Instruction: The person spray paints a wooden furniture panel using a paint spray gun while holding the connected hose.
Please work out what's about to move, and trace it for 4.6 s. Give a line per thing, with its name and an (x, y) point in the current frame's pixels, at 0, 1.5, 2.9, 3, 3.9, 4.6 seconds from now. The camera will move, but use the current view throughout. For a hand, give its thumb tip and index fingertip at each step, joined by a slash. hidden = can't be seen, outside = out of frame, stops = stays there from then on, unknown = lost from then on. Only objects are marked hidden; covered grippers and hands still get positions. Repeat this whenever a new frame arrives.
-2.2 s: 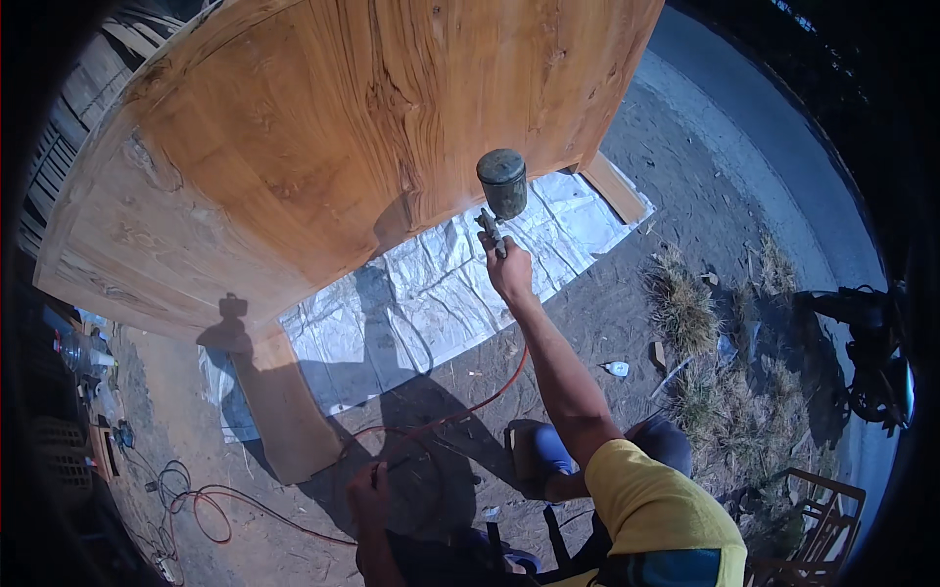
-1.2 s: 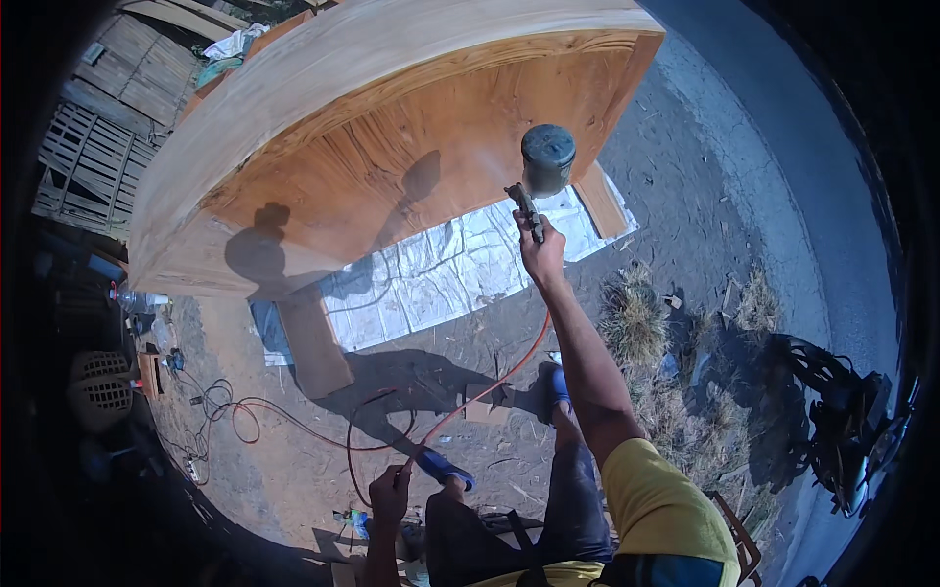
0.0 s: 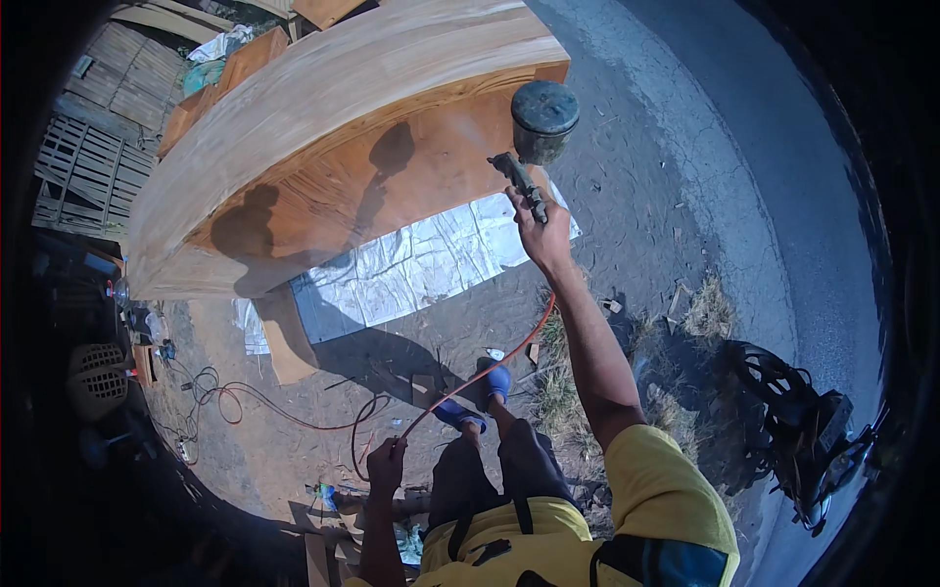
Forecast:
paint spray gun with cup: (532, 151) (471, 259) (454, 143) (499, 134) (535, 131) (308, 220)
red air hose: (470, 382) (436, 454) (332, 367) (348, 354) (414, 336) (344, 396)
left hand: (404, 441)/(402, 443) (387, 524)/(393, 526) (253, 414)/(256, 422) (260, 405)/(263, 414) (306, 367)/(305, 379) (292, 441)/(297, 446)
right hand: (513, 193)/(523, 201) (453, 310)/(463, 314) (413, 168)/(425, 196) (457, 152)/(463, 181) (512, 158)/(512, 185) (300, 269)/(319, 271)

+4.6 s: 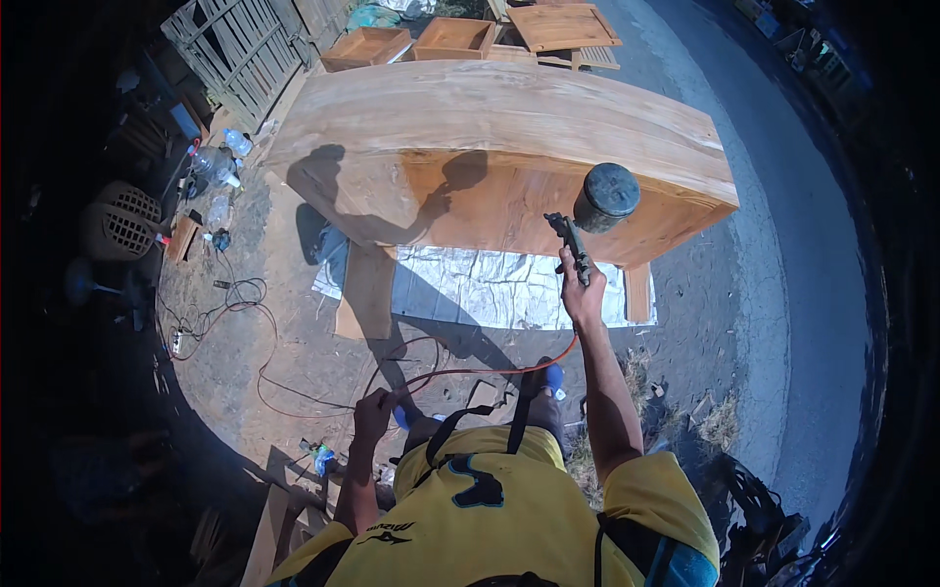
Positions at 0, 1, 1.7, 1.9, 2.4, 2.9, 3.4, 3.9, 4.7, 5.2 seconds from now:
paint spray gun with cup: (587, 222) (441, 250) (435, 259) (426, 246) (410, 209) (425, 243) (434, 260) (423, 252) (397, 218) (420, 253)
red air hose: (477, 371) (380, 368) (379, 370) (382, 367) (385, 353) (381, 367) (381, 368) (382, 375) (378, 358) (378, 375)
left hand: (398, 394)/(393, 400) (323, 403)/(325, 407) (326, 397)/(327, 399) (327, 393)/(329, 394) (327, 390)/(331, 391) (330, 402)/(332, 404) (335, 406)/(338, 409) (329, 402)/(332, 405) (324, 397)/(327, 399) (326, 415)/(328, 418)
right hand: (563, 252)/(563, 260) (420, 266)/(424, 273) (418, 273)/(427, 280) (407, 267)/(416, 273) (386, 238)/(397, 244) (408, 262)/(414, 264) (418, 271)/(427, 278) (406, 272)/(415, 278) (376, 247)/(386, 250) (402, 269)/(408, 273)

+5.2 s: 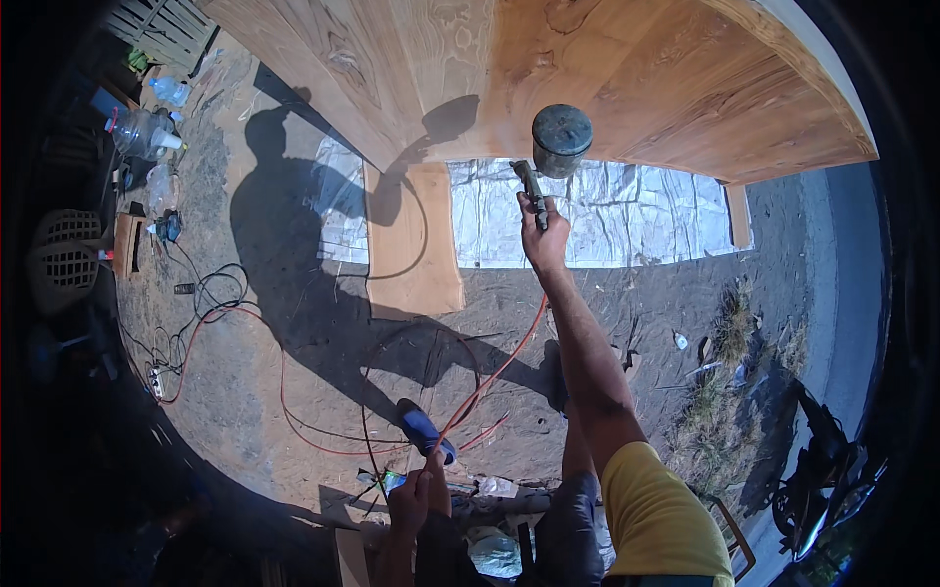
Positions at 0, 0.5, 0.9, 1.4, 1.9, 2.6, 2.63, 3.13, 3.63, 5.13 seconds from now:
paint spray gun with cup: (549, 167) (537, 181) (645, 144) (774, 89) (847, 163) (872, 189) (879, 195) (873, 179) (840, 187) hidden
red air hose: (486, 383) (481, 378) (512, 380) (523, 377) (558, 379) (606, 373) (622, 366) (696, 403) (523, 461) (401, 482)
left hand: (424, 476)/(425, 475) (424, 465)/(425, 464) (434, 458)/(433, 456) (430, 469)/(430, 462) (440, 477)/(437, 471) (468, 482)/(462, 475) (480, 481)/(474, 473) (560, 470)/(542, 462) (449, 518)/(449, 509) (367, 509)/(367, 500)
right hand: (520, 199)/(526, 204) (515, 202)/(525, 214) (608, 194)/(610, 205) (724, 153)/(722, 170) (814, 177)/(802, 189) (857, 199)/(838, 198) (863, 202)/(845, 201) (871, 213)/(838, 194) (798, 237)/(746, 206) unknown

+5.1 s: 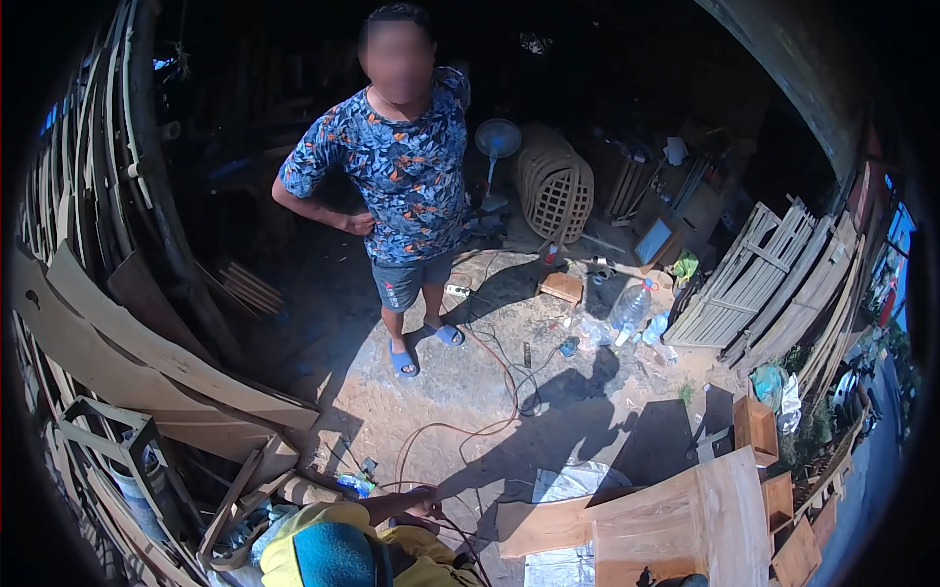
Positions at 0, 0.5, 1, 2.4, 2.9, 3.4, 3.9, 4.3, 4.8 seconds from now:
paint spray gun with cup: hidden hidden (623, 569) (642, 586) outside outside outside outside outside
red air hose: (467, 540) (464, 498) (460, 532) (412, 447) (462, 542) (451, 545) (469, 528) (469, 563) (496, 564)
left hand: (446, 517)/(440, 512) (444, 471)/(438, 468) (438, 468)/(434, 463) (403, 516)/(388, 520) (440, 508)/(431, 506) (431, 486)/(423, 487) (448, 468)/(435, 467) (423, 496)/(413, 494) (451, 517)/(444, 515)

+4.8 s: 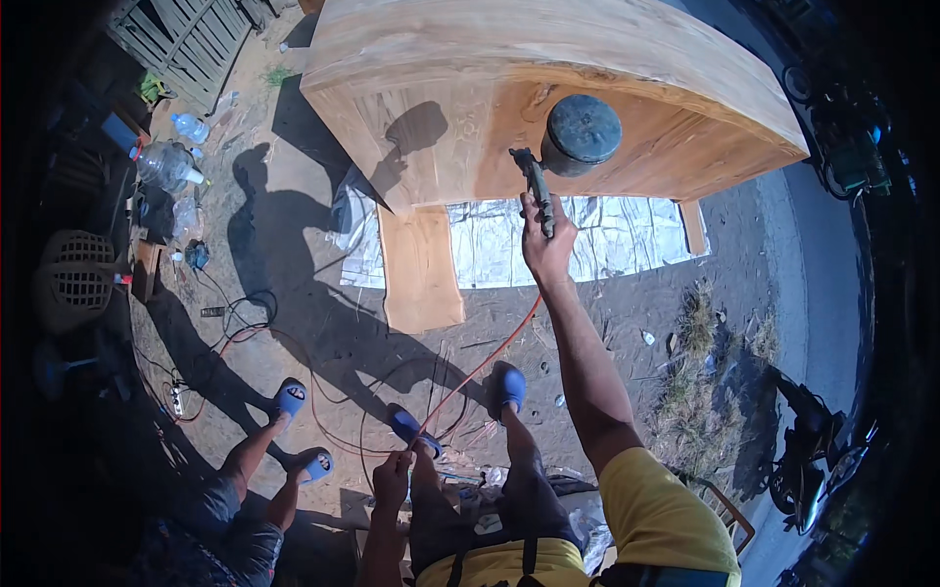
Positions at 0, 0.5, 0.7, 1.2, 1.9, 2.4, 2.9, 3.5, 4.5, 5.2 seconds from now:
paint spray gun with cup: (560, 160) (507, 217) (509, 219) (548, 180) (530, 182) (504, 217) (570, 185) (564, 165) (491, 213) (557, 155)
red air hose: (470, 376) (458, 358) (468, 343) (496, 314) (485, 299) (476, 319) (522, 302) (506, 267) (461, 322) (497, 268)
left hand: (407, 455)/(406, 458) (409, 390)/(403, 396) (411, 359)/(405, 363) (436, 324)/(426, 323) (422, 305)/(413, 309) (421, 302)/(411, 308) (460, 304)/(448, 306) (439, 280)/(429, 283) (410, 302)/(399, 303) (427, 291)/(416, 296)
right hand: (526, 201)/(532, 210) (490, 237)/(495, 242) (492, 236)/(500, 242) (527, 211)/(534, 205) (509, 212)/(518, 212) (494, 240)/(503, 243) (550, 221)/(555, 220) (535, 198)/(541, 197) (480, 233)/(490, 235) (520, 185)/(532, 178)

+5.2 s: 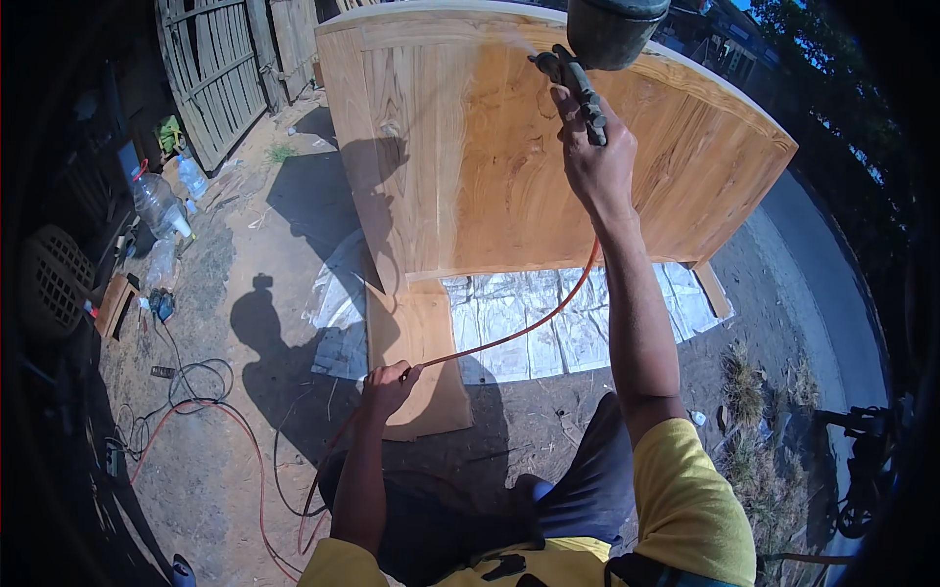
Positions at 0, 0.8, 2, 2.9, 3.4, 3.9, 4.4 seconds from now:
paint spray gun with cup: (592, 56) (502, 242) (569, 45) (549, 36) (499, 206) (473, 276) (483, 191)
red air hose: (514, 335) (471, 401) (507, 336) (505, 332) (476, 392) (450, 429) (476, 398)
left hand: (419, 369)/(404, 378) (409, 378)/(395, 387) (417, 371)/(403, 381) (419, 371)/(404, 378) (398, 383)/(385, 389) (393, 400)/(377, 408) (398, 392)/(383, 395)
right hand: (556, 99)/(565, 115) (487, 281)/(494, 284) (535, 87)/(548, 98) (514, 76)/(532, 98) (480, 243)/(489, 249) (460, 301)/(476, 308) (476, 235)/(482, 233)

